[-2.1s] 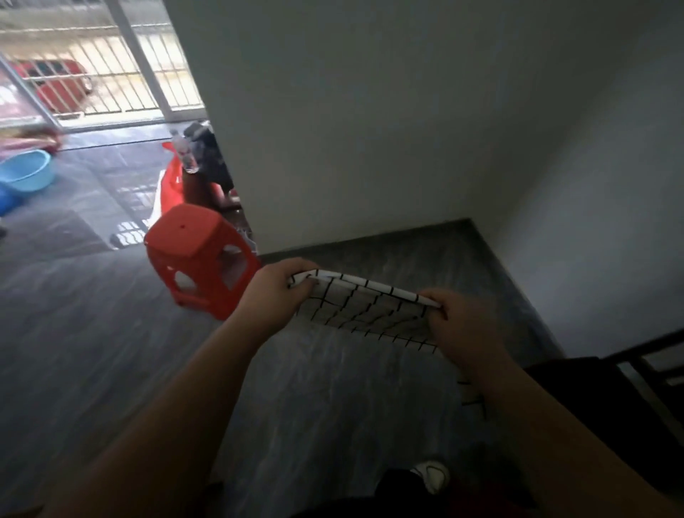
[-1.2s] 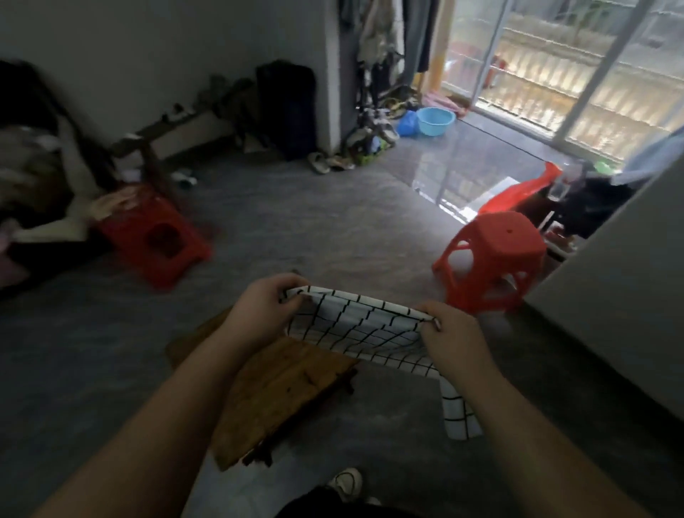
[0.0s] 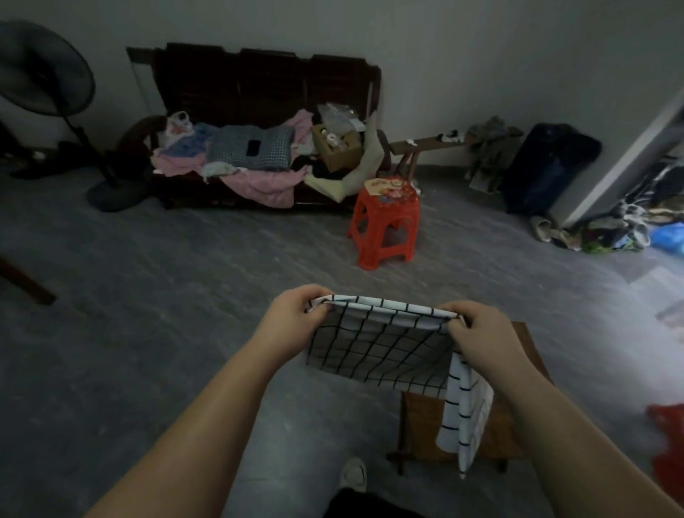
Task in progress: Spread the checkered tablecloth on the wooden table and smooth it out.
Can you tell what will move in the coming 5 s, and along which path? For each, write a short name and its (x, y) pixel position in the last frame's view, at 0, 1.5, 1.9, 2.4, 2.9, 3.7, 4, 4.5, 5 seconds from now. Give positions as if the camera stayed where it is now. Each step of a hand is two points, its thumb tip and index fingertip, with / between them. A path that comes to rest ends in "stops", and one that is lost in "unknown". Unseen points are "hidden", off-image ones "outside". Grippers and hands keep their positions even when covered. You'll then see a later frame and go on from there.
white checkered tablecloth: (395, 350) (501, 228) (525, 257) (534, 269) (577, 232) (625, 160) (627, 170) (608, 165) (614, 147)
left hand: (327, 306)/(336, 304) (498, 176)/(519, 163) (514, 226)/(548, 213) (606, 223)/(613, 215) outside outside outside outside outside
right hand: (450, 320)/(432, 313) (582, 235)/(575, 233) (627, 271)/(631, 262) (658, 326)/(667, 318) outside/(673, 266) outside outside outside outside

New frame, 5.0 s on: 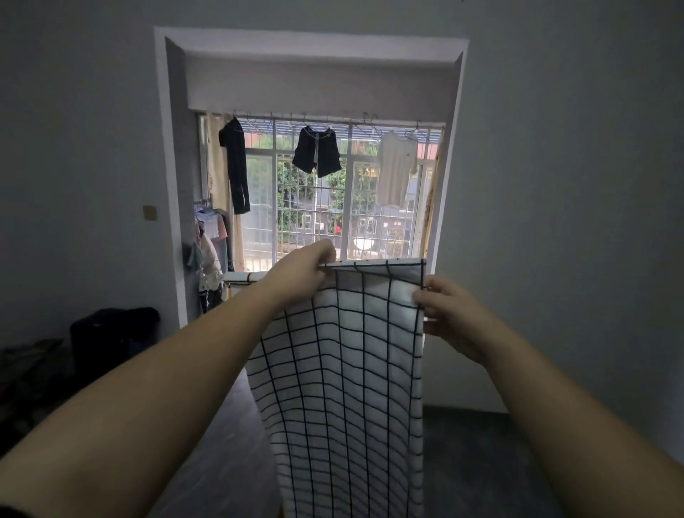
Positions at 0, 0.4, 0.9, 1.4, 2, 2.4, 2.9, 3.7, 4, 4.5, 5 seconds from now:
white checkered tablecloth: (347, 385) (339, 368) (343, 386) (338, 386) (343, 388) (333, 395) (342, 394) (356, 338) (359, 342) (361, 417) (340, 508)
left hand: (321, 273)/(329, 266) (339, 273)/(359, 267) (350, 273)/(355, 268) (281, 267)/(283, 261) (232, 259)/(248, 254) (240, 264)/(249, 262) (288, 265)/(293, 266) (303, 239)/(312, 236) (301, 256)/(311, 254) (294, 385)/(301, 384) (263, 515)/(273, 510)
right hand: (411, 297)/(408, 296) (386, 287)/(374, 264) (369, 285)/(361, 274) (400, 289)/(393, 283) (402, 264)/(407, 266) (390, 283)/(397, 284) (426, 285)/(422, 285) (436, 255)/(426, 253) (433, 274)/(425, 271) (419, 418)/(410, 407) outside

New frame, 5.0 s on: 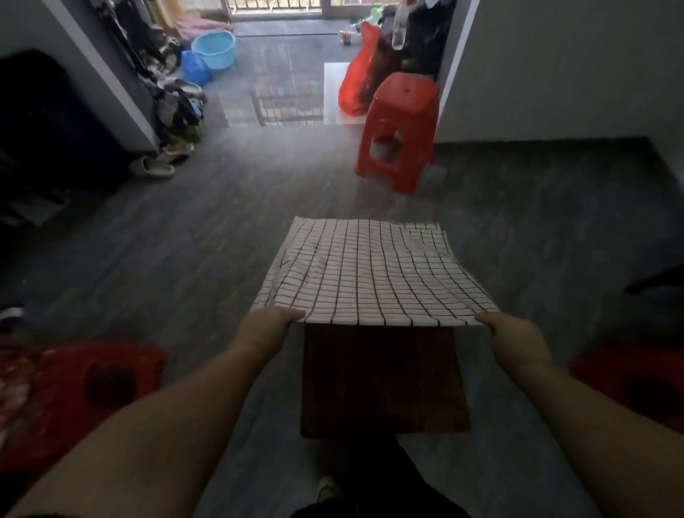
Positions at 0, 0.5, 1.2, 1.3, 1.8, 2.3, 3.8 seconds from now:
white checkered tablecloth: (372, 272) (376, 330) (377, 354) (380, 348) (380, 348) (380, 348) (374, 353)
left hand: (294, 317)/(305, 307) (275, 427)/(294, 407) outside/(325, 488) outside/(337, 492) (435, 505)/(433, 468) (457, 438)/(467, 410) (450, 435)/(447, 396)
right hand: (482, 337)/(474, 319) (485, 441)/(476, 416) outside/(472, 501) outside/(468, 501) (478, 517)/(472, 493) (487, 467)/(485, 440) (462, 444)/(459, 442)

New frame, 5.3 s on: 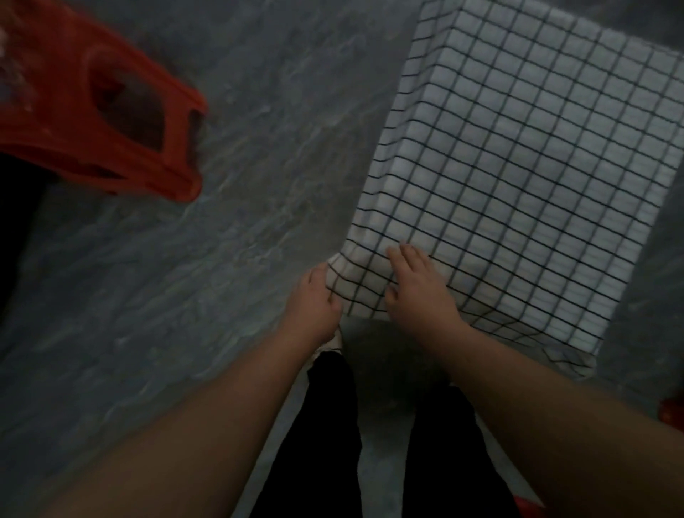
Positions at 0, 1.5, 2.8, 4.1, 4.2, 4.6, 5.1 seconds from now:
white checkered tablecloth: (513, 176) (488, 173) (535, 143) stops
left hand: (334, 295)/(321, 260) (353, 262)/(361, 238) (394, 247)/(387, 178) unknown
right hand: (388, 279)/(394, 240) (374, 272)/(374, 235) (529, 231)/(543, 171) unknown

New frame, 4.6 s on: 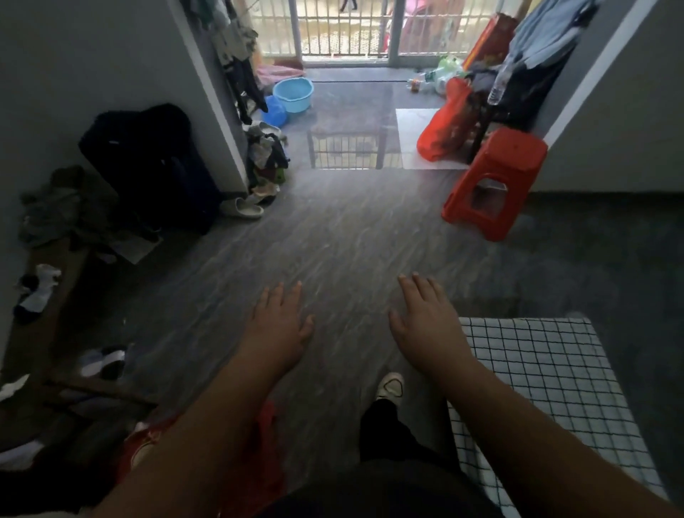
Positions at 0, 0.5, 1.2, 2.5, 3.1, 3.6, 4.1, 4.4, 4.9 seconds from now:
white checkered tablecloth: (550, 401) (550, 401) (550, 401) (550, 401) (550, 401) (533, 416) (532, 413) (526, 413) (539, 416)
left hand: (309, 314)/(292, 280) (400, 179)/(392, 156) (474, 108)/(485, 96) (653, 293)/(682, 326) (525, 297)/(527, 324) (467, 314)/(461, 330) (467, 319)/(466, 339) stops
right hand: (393, 307)/(405, 273) (465, 184)/(477, 168) (506, 134)/(533, 131) (606, 287)/(606, 317) (495, 278)/(473, 291) (432, 317)/(426, 324) (426, 317)/(431, 315) (418, 321)/(420, 321) (452, 318)/(447, 337)

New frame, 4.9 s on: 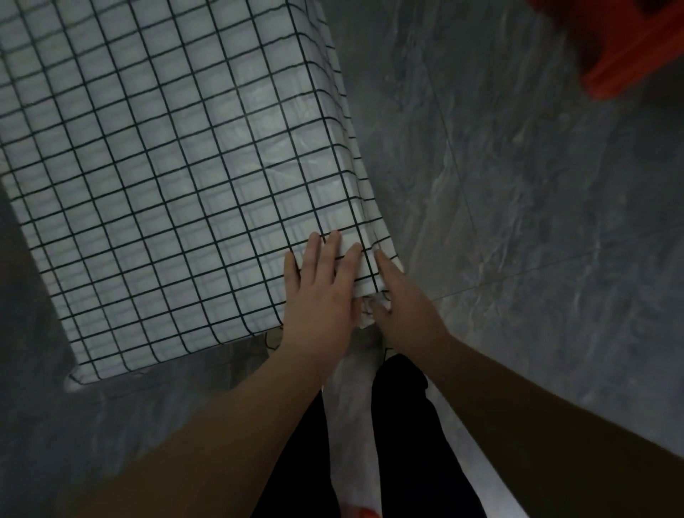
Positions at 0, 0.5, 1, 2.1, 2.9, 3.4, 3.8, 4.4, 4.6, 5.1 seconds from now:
white checkered tablecloth: (182, 166) (183, 169) (203, 178) (227, 176) (189, 177) (192, 176) (181, 164) (173, 158) stops
left hand: (355, 294)/(351, 241) (356, 295)/(352, 242) (358, 292)/(350, 245) (356, 293)/(350, 245) (357, 296)/(350, 248) (355, 297)/(350, 247) (358, 295)/(353, 245) (342, 295)/(328, 237) (244, 322)/(215, 267) (88, 419)/(55, 387)
right hand: (372, 296)/(376, 250) (379, 312)/(401, 264) (405, 315)/(408, 285) (451, 307)/(443, 301) (391, 294)/(391, 268) (416, 292)/(410, 289) (370, 299)/(383, 248) (343, 296)/(337, 229) (263, 311)/(241, 252) (81, 378)/(56, 340)

